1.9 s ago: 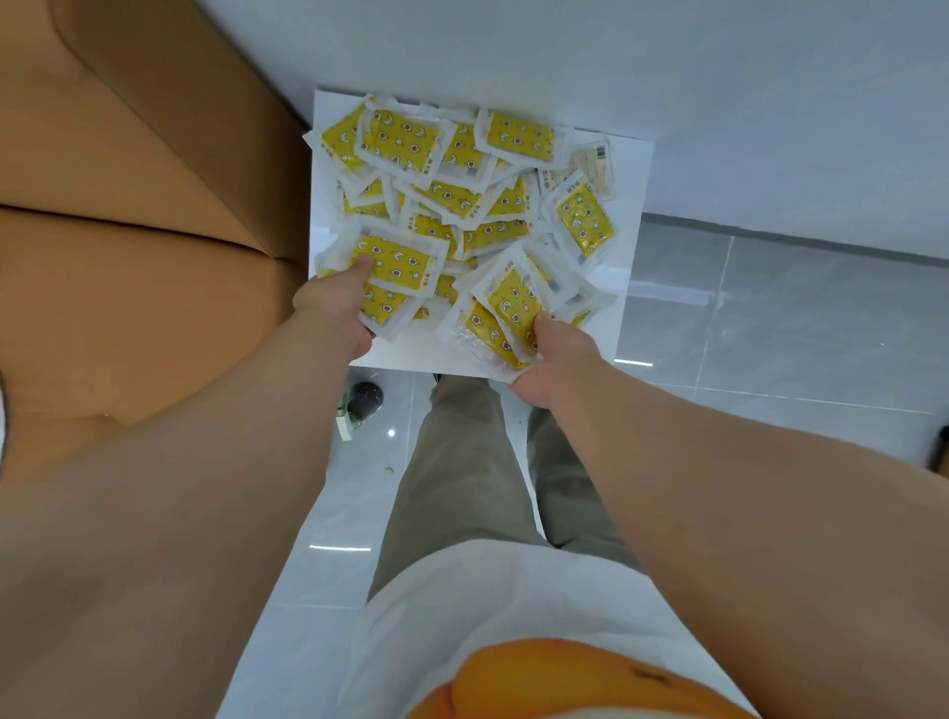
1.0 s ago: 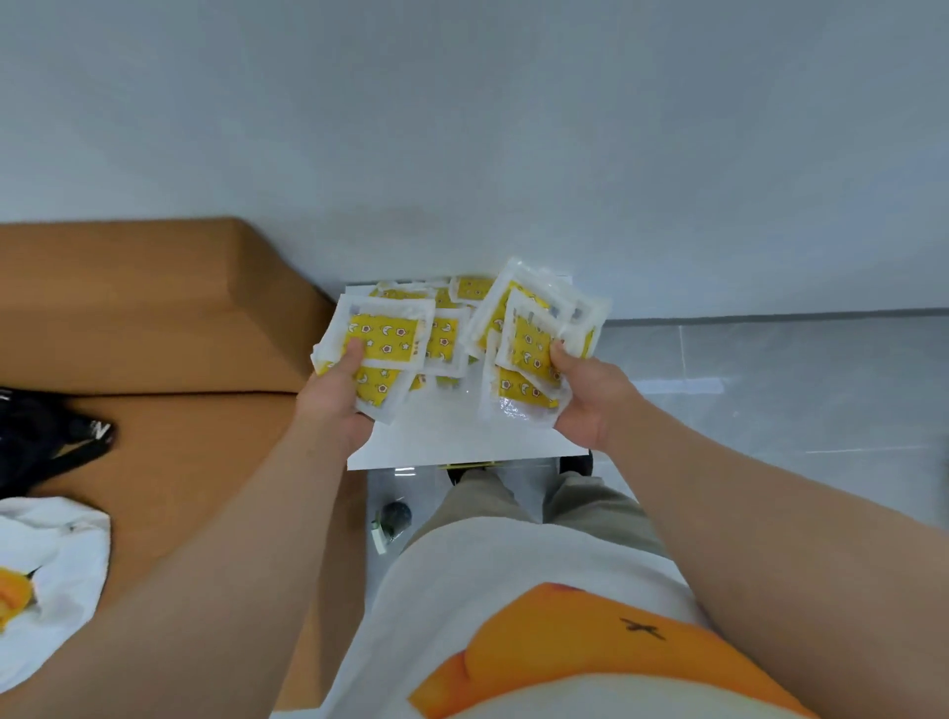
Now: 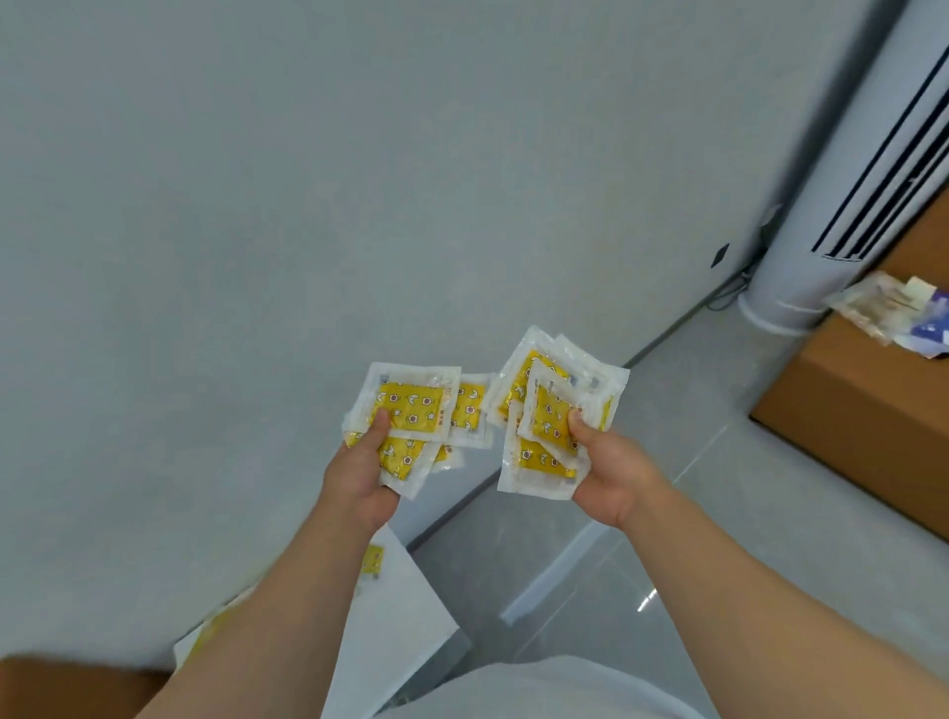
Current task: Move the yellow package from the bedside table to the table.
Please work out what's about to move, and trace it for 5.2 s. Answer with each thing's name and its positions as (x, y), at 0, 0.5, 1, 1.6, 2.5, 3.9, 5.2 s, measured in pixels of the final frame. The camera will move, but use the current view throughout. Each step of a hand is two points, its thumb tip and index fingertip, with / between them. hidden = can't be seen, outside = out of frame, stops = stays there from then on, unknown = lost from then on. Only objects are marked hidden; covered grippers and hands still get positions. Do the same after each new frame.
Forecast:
bunch of yellow packets: (412, 418) (703, 376) outside outside outside outside hidden
bunch of yellow packets: (552, 412) (908, 419) outside outside outside hidden hidden
left hand: (394, 416)/(397, 411) (670, 366)/(669, 359) outside outside outside outside outside
right hand: (565, 419)/(552, 408) (930, 432)/(902, 411) outside outside outside unknown

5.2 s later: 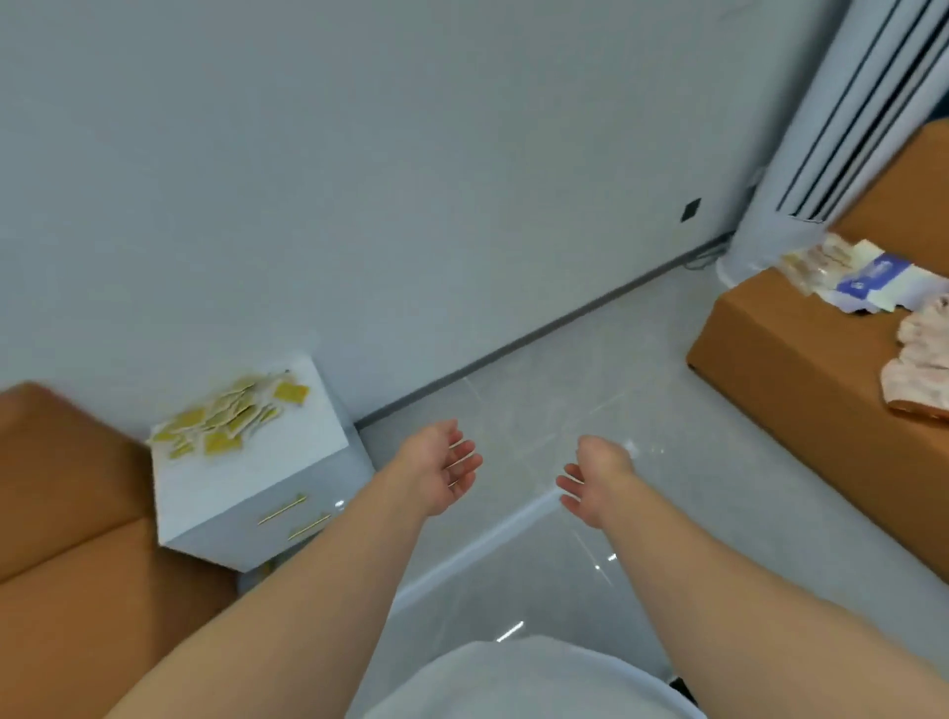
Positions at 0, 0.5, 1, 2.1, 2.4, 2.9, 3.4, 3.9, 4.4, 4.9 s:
bunch of yellow packets: (193, 422) (193, 422) (193, 422) (193, 422) (190, 424) (187, 431) (177, 426) (180, 424) (162, 423) (136, 420)
bunch of yellow packets: (245, 397) (245, 397) (245, 397) (245, 397) (245, 397) (242, 398) (245, 401) (243, 404) (238, 411) (232, 419)
left hand: (458, 427)/(467, 439) (265, 464)/(279, 467) (221, 401)/(235, 409) (184, 419)/(161, 425) (193, 421)/(167, 425) (191, 423)/(174, 458) (187, 419)/(188, 439) (188, 421)/(192, 432) (164, 421)/(159, 432) (135, 415)/(134, 427)
right hand: (577, 450)/(566, 451) (376, 419)/(373, 426) (321, 361)/(316, 364) (231, 392)/(252, 403) (233, 392)/(244, 403) (229, 382)/(235, 406) (231, 395)/(232, 409) (226, 403)/(228, 412) unknown

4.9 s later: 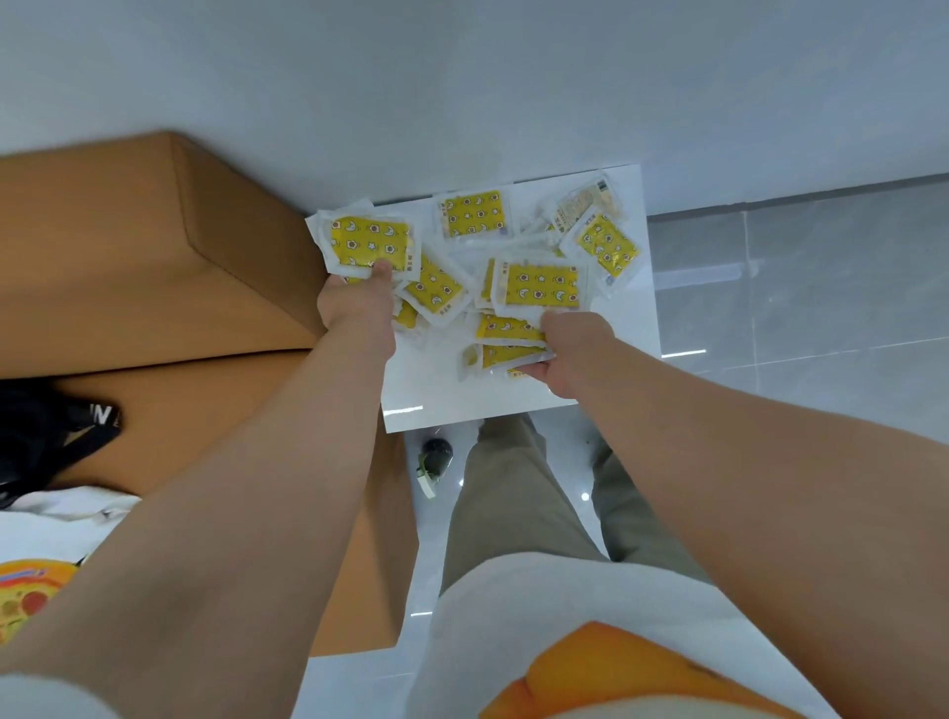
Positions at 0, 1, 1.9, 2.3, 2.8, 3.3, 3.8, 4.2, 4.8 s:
bunch of yellow packets: (385, 261) (528, 160) hidden outside outside outside outside outside outside
bunch of yellow packets: (531, 301) (816, 261) outside outside outside outside outside outside outside
left hand: (386, 252)/(373, 263) (512, 166)/(520, 147) unknown
right hand: (533, 324)/(536, 318) (911, 306)/(844, 291) outside outside outside outside outside outside outside

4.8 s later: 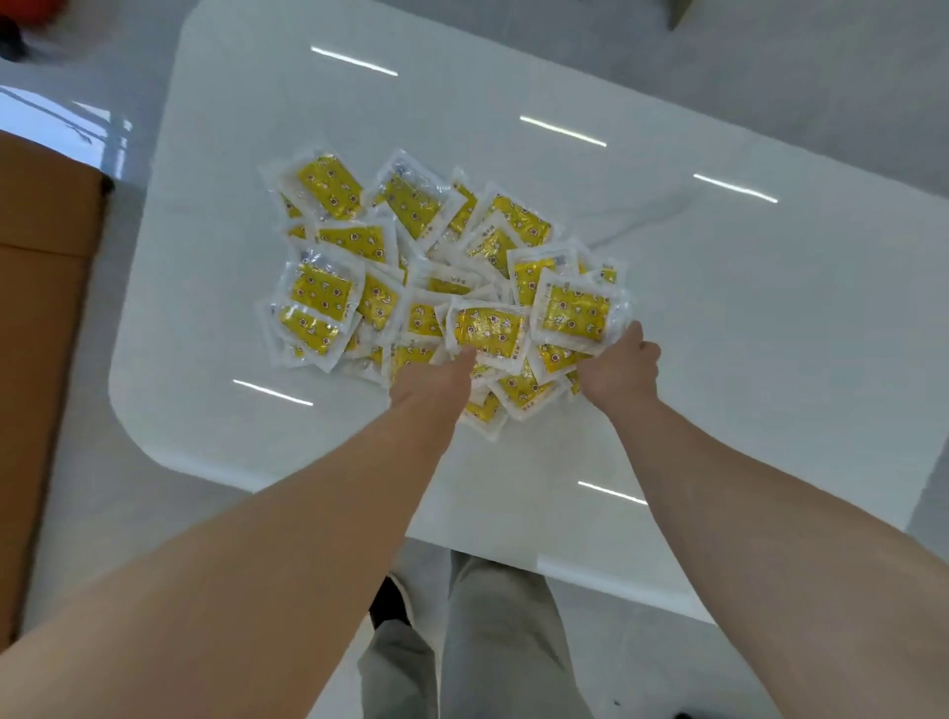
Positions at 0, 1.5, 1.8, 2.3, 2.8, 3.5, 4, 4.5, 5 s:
left hand: (470, 340)/(438, 381) outside outside outside outside outside outside outside outside
right hand: (587, 360)/(627, 330) outside outside outside outside outside outside outside outside

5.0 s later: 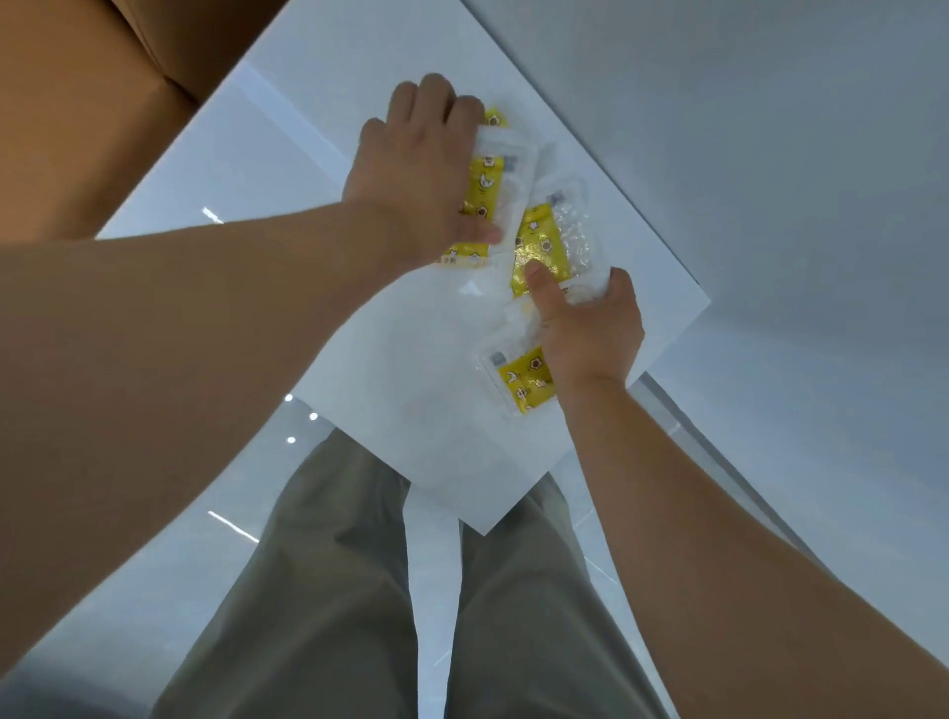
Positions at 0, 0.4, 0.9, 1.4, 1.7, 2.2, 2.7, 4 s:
small bunch of yellow packets: (474, 193) (461, 230) (314, 366) hidden hidden hidden outside outside
small bunch of yellow packets: (540, 297) (535, 307) (609, 465) hidden hidden outside outside outside
left hand: (495, 241)/(462, 123) (492, 267)/(435, 217) (435, 386)/(335, 364) unknown
right hand: (535, 260)/(572, 289) (546, 265)/(559, 287) (693, 411)/(662, 419) unknown

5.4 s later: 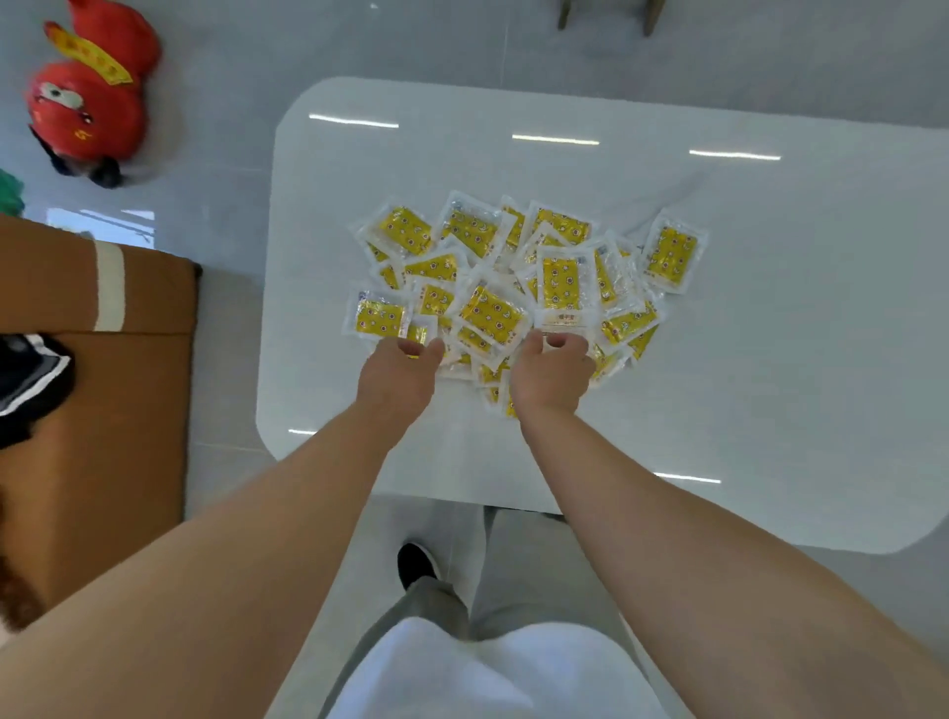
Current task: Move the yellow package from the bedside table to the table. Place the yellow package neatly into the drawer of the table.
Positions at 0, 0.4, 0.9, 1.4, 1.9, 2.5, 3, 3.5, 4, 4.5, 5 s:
left hand: (437, 334)/(419, 350) (186, 469)/(203, 480) outside outside outside outside outside outside outside (682, 45)/(678, 73) (635, 123)/(627, 156)
right hand: (539, 328)/(550, 339) (341, 401)/(350, 416) outside outside outside outside outside outside outside (628, 47)/(607, 78) (604, 125)/(604, 158)

